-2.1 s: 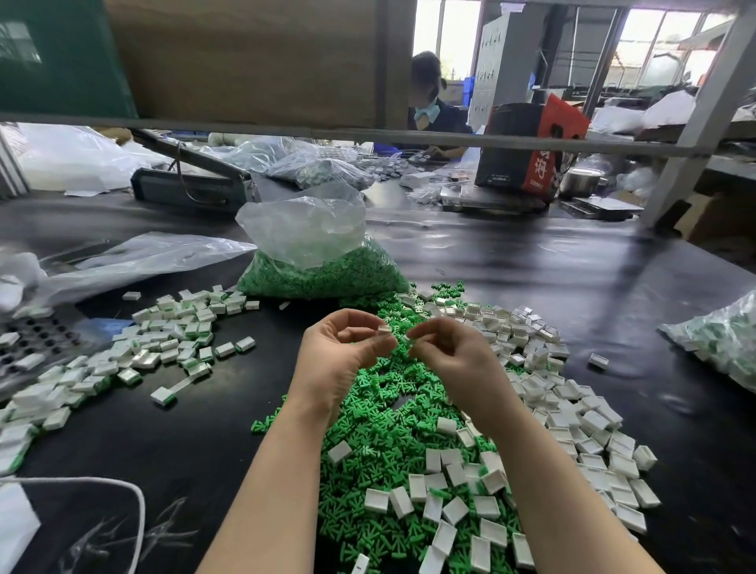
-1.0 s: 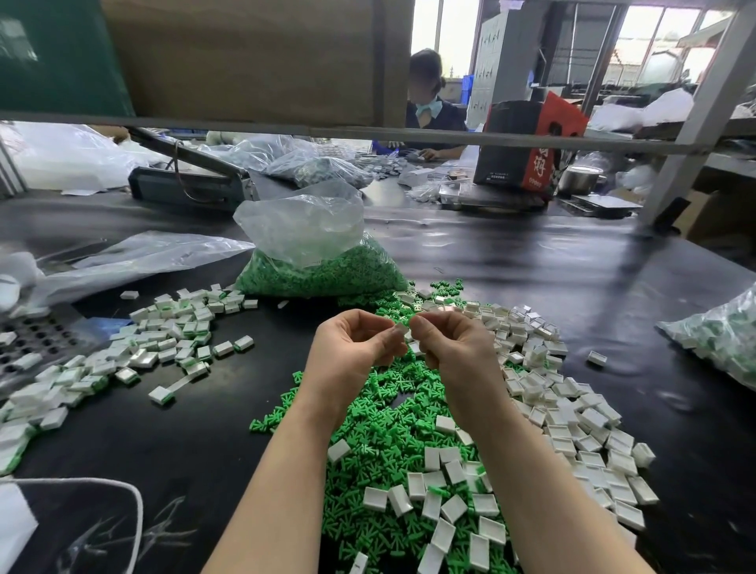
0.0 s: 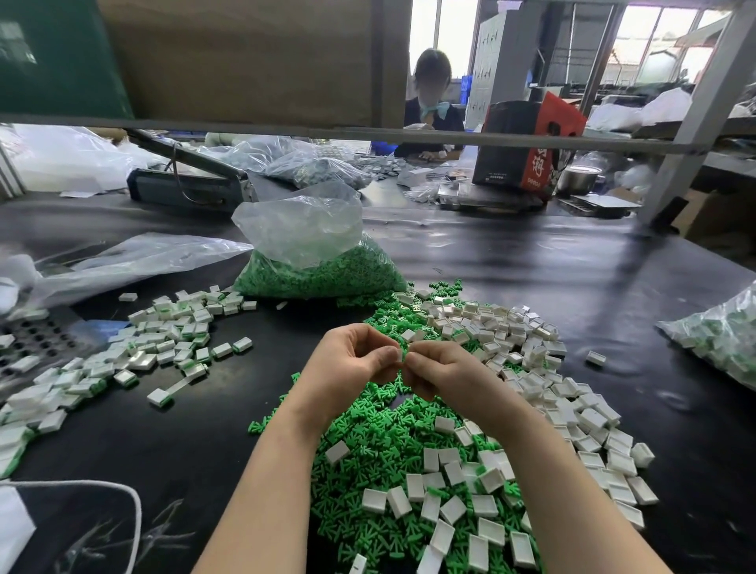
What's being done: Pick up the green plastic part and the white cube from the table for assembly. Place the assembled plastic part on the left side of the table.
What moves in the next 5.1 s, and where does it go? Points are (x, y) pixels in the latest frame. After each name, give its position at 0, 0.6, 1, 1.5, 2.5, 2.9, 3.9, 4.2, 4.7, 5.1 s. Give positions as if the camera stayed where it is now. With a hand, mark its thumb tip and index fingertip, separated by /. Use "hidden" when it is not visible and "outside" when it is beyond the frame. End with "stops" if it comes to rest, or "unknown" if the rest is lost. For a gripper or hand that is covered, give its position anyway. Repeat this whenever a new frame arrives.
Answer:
white plastic cube: (399, 354) (399, 362) (399, 367) (398, 350) (405, 335) hidden hidden (389, 337) hidden hidden
green plastic clip: (404, 353) (404, 360) (403, 355) (402, 349) (410, 332) hidden hidden hidden hidden hidden
left hand: (396, 352)/(398, 352) (394, 365)/(395, 365) (395, 369)/(398, 370) (398, 353)/(405, 349) (405, 335)/(410, 329) (397, 344)/(407, 343) (398, 350)/(400, 356) (391, 338)/(395, 344) (238, 357)/(246, 340) (213, 331)/(240, 323)
right hand: (402, 356)/(405, 382) (400, 371)/(412, 395) (396, 374)/(408, 398) (403, 345)/(406, 376) (417, 314)/(389, 352) (395, 327)/(375, 350) (394, 336)/(373, 356) (393, 322)/(381, 370) (473, 348)/(475, 346) (460, 355)/(469, 358)

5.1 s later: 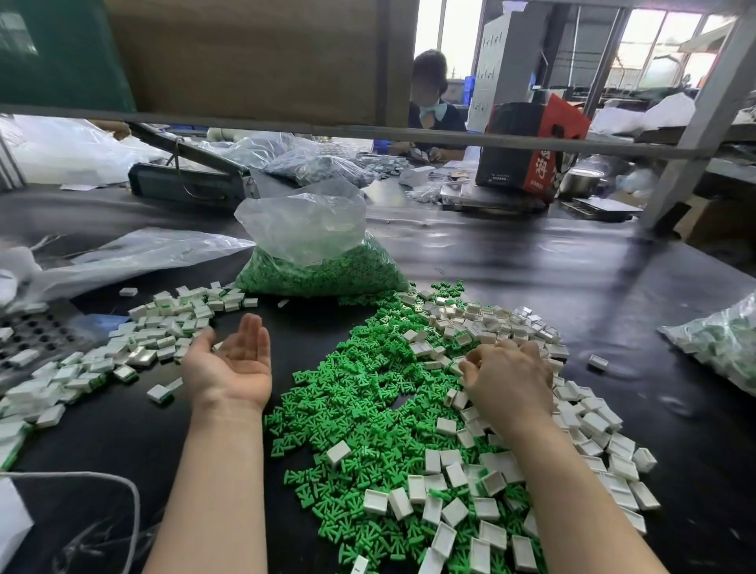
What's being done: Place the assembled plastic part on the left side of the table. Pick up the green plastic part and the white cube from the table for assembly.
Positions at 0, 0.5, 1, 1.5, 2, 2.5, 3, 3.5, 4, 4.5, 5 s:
white plastic cube: hidden (453, 369) (413, 336) (394, 331) (361, 318) (381, 319) (392, 326) (390, 323) (390, 330) (398, 348) (400, 359)
green plastic clip: hidden hidden hidden hidden (388, 387) (403, 330) (403, 330) (408, 321) (397, 334) (404, 345) (405, 355)
left hand: (215, 327)/(242, 320) (312, 318)/(329, 317) (409, 346)/(410, 325) (407, 338)/(399, 327) (363, 318)/(370, 310) (384, 322)/(382, 316) (398, 331)/(398, 325) (395, 326)/(396, 320) (393, 333)/(394, 324) (395, 349)/(397, 347) (399, 360)/(400, 360)
right hand: (462, 356)/(472, 359) (451, 361)/(466, 363) (418, 338)/(416, 334) (390, 389)/(386, 369) (385, 384)/(380, 371) (404, 334)/(403, 330) (410, 323)/(411, 324) (415, 325)/(403, 310) (400, 335)/(400, 330) (403, 350)/(408, 377) (402, 363)/(416, 389)

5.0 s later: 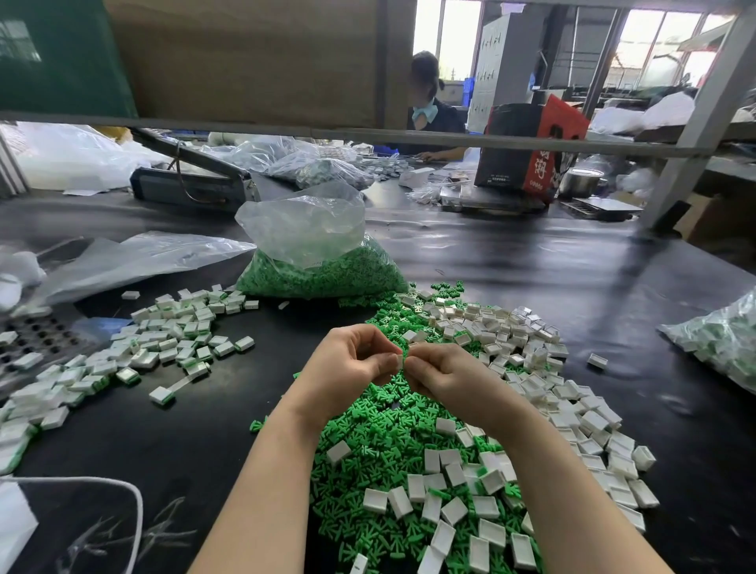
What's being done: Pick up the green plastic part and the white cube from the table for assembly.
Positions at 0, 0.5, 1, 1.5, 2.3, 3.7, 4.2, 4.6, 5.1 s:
left hand: (398, 360)/(399, 360) (397, 368)/(399, 369) (397, 357)/(397, 361) (402, 365)/(397, 385) (399, 355)/(396, 369) (392, 354)/(387, 374) (395, 362)/(392, 381) (397, 364)/(395, 382) (398, 351)/(396, 360)
right hand: (401, 363)/(415, 388) (399, 373)/(416, 397) (399, 364)/(411, 386) (402, 370)/(421, 393) (403, 348)/(407, 383) (400, 358)/(413, 379) (397, 369)/(412, 391) (400, 370)/(415, 392) (409, 344)/(409, 374)

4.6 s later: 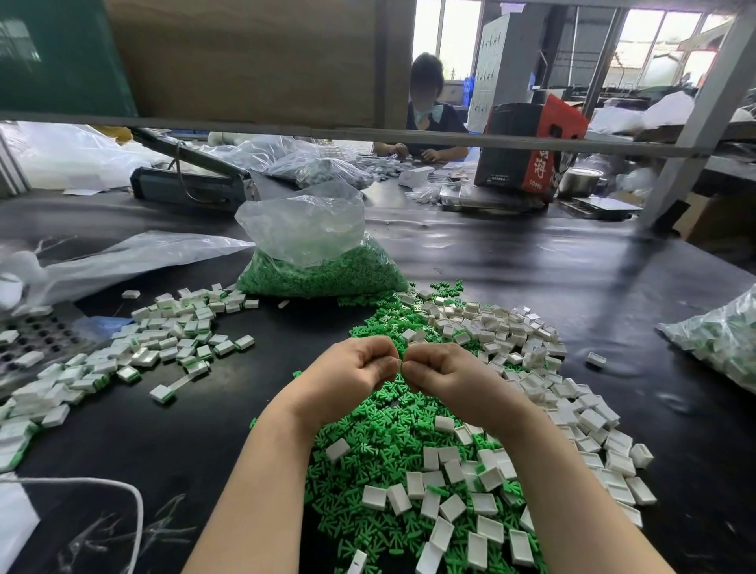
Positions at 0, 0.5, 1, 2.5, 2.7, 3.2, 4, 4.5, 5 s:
left hand: (396, 363)/(394, 380) (398, 349)/(395, 358) (392, 346)/(392, 368) (398, 369)/(399, 381) (397, 368)/(400, 380) (396, 347)/(406, 344) (402, 343)/(414, 346) stops
right hand: (399, 368)/(414, 390) (408, 343)/(408, 372) (404, 349)/(406, 368) (401, 377)/(410, 395) (400, 373)/(411, 395) (407, 346)/(395, 376) (410, 336)/(381, 342) (412, 333)/(373, 343) (412, 334)/(377, 334)

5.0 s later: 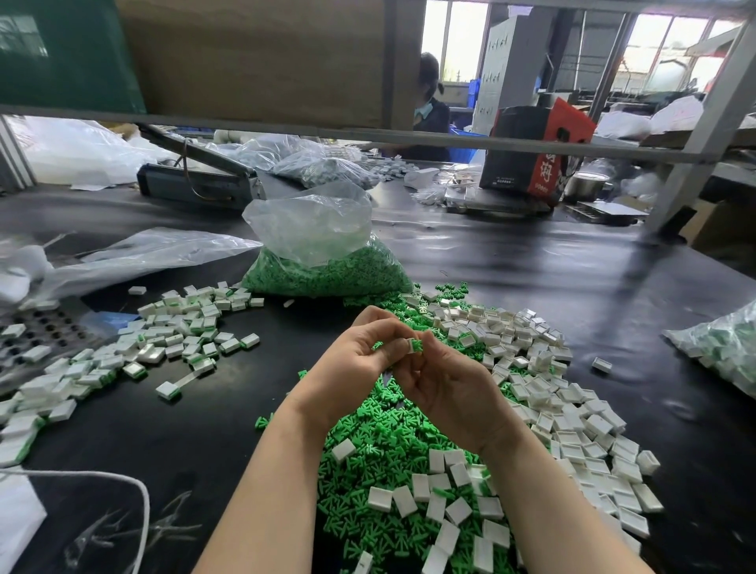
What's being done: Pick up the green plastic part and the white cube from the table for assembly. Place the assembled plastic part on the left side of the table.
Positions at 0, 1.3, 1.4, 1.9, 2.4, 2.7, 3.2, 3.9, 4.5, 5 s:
white plastic cube: hidden hidden hidden hidden hidden hidden hidden hidden (478, 370) (418, 345)
left hand: (411, 341)/(422, 347) (408, 345)/(423, 347) (409, 345)/(423, 347) (410, 338)/(423, 344) (412, 341)/(426, 345) (410, 343)/(426, 347) (407, 351)/(420, 350) (378, 349)/(392, 345) (386, 359)/(399, 357) (415, 364)/(421, 347)
right hand: (420, 336)/(384, 335) (420, 336)/(386, 340) (419, 335)/(382, 335) (421, 327)/(379, 332) (422, 332)/(385, 331) (420, 333)/(380, 347) (413, 341)/(384, 355) (424, 375)/(423, 380) (484, 365)/(484, 366) (413, 355)/(418, 352)

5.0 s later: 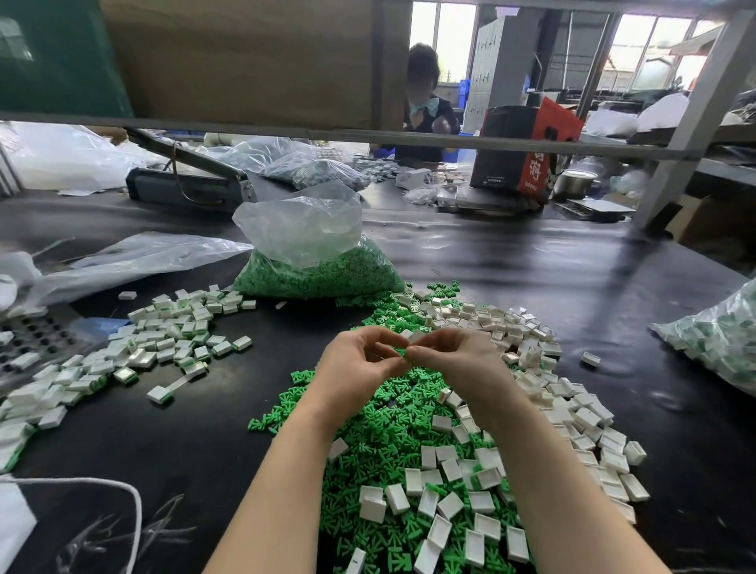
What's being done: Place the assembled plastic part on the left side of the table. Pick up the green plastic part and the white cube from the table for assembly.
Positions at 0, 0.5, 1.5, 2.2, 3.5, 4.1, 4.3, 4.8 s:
white plastic cube: (409, 343) hidden hidden (401, 352) (395, 335) (398, 344) (397, 351) hidden
green plastic clip: hidden hidden (414, 347) (419, 336) (405, 334) (404, 344) (402, 349) hidden
left hand: (407, 362)/(412, 345) (385, 355)/(392, 345) (392, 370)/(396, 369) (407, 361)/(407, 350) (391, 332)/(401, 336) (392, 339)/(403, 346) (391, 350)/(392, 372) (398, 360)/(389, 379)
right hand: (404, 354)/(409, 350) (401, 394)/(395, 387) (418, 349)/(420, 349) (420, 340)/(411, 330) (410, 335)/(407, 327) (404, 346)/(405, 368) (403, 352)/(410, 377) (399, 367)/(415, 387)

